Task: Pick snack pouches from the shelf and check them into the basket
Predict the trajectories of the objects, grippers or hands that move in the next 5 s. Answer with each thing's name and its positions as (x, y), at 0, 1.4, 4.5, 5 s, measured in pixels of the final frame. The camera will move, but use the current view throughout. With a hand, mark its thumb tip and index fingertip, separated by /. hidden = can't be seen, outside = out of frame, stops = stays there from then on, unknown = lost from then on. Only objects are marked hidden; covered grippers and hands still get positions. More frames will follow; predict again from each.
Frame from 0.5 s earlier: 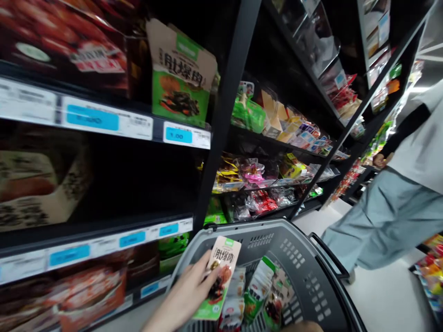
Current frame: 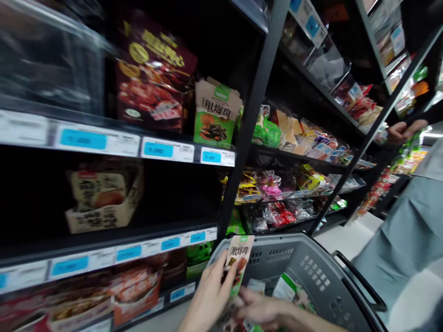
green and beige snack pouch: (237, 263) (252, 213) hidden hidden
left hand: (233, 264)/(233, 251) (254, 223)/(241, 198) unknown
right hand: (226, 313)/(222, 287) (259, 200)/(260, 191) (306, 292)/(310, 290) (303, 315)/(308, 308)

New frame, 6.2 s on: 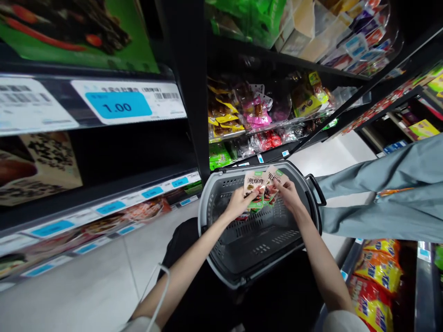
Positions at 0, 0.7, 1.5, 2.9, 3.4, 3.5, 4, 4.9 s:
green and beige snack pouch: (254, 189) (252, 189) (229, 191) (246, 194) (251, 191) stops
green and beige snack pouch: (273, 185) (274, 189) (279, 195) (266, 185) hidden hidden hidden hidden
left hand: (259, 193)/(257, 189) (252, 186)/(250, 186) (238, 182)/(239, 189) (249, 186)/(246, 187) stops
right hand: (273, 182)/(270, 184) (276, 183)/(275, 183) (277, 181)/(276, 181) (276, 178)/(276, 180) (275, 188)/(274, 191) (274, 195)/(276, 193) (270, 199)/(273, 193) (278, 180)/(277, 178)

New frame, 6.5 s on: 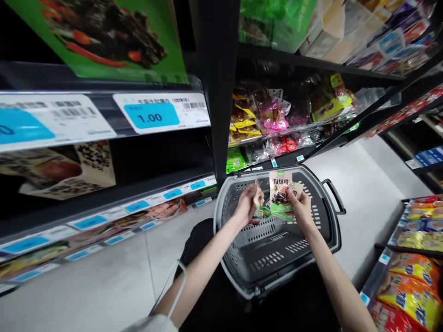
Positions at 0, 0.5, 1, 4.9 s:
green and beige snack pouch: (258, 199) (251, 199) (248, 198) hidden
green and beige snack pouch: (280, 192) (275, 203) (287, 202) hidden
right hand: (288, 190)/(288, 193) (284, 191)/(279, 198) (292, 192)/(288, 188) unknown

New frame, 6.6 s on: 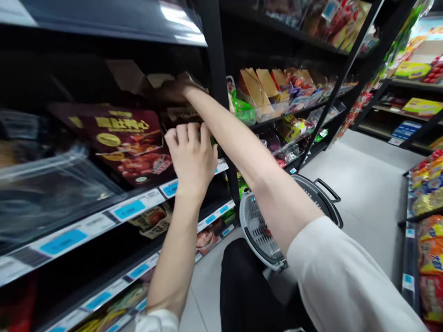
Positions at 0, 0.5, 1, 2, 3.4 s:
green and beige snack pouch: hidden hidden hidden (275, 193) (190, 127)
left hand: (214, 145)/(211, 132) (253, 169)/(256, 157) (273, 221)/(276, 221) (272, 204)/(273, 193) (216, 159)/(214, 142)

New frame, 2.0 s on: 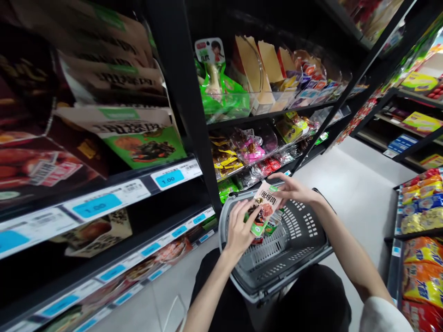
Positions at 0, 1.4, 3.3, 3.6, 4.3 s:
green and beige snack pouch: (263, 208) (108, 97) hidden hidden hidden
green display box of snack packets: (274, 224) (274, 224) (296, 217) (364, 202) hidden
left hand: (258, 219)/(261, 207) (172, 163)/(165, 134) (271, 218)/(266, 217) (320, 182)/(304, 194) unknown
right hand: (274, 193)/(267, 186) (141, 96)/(122, 108) (297, 220)/(298, 221) unknown

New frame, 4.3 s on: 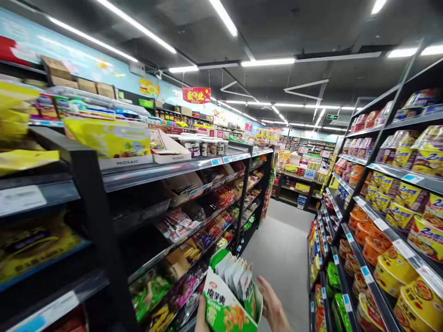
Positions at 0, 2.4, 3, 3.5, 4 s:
green display box of snack packets: (232, 297) (218, 277) (185, 322) (193, 307) (173, 202)
right hand: (273, 309)/(253, 280) (228, 310)/(236, 262) outside/(203, 296) (201, 331)/(210, 289) (178, 215)/(184, 205)

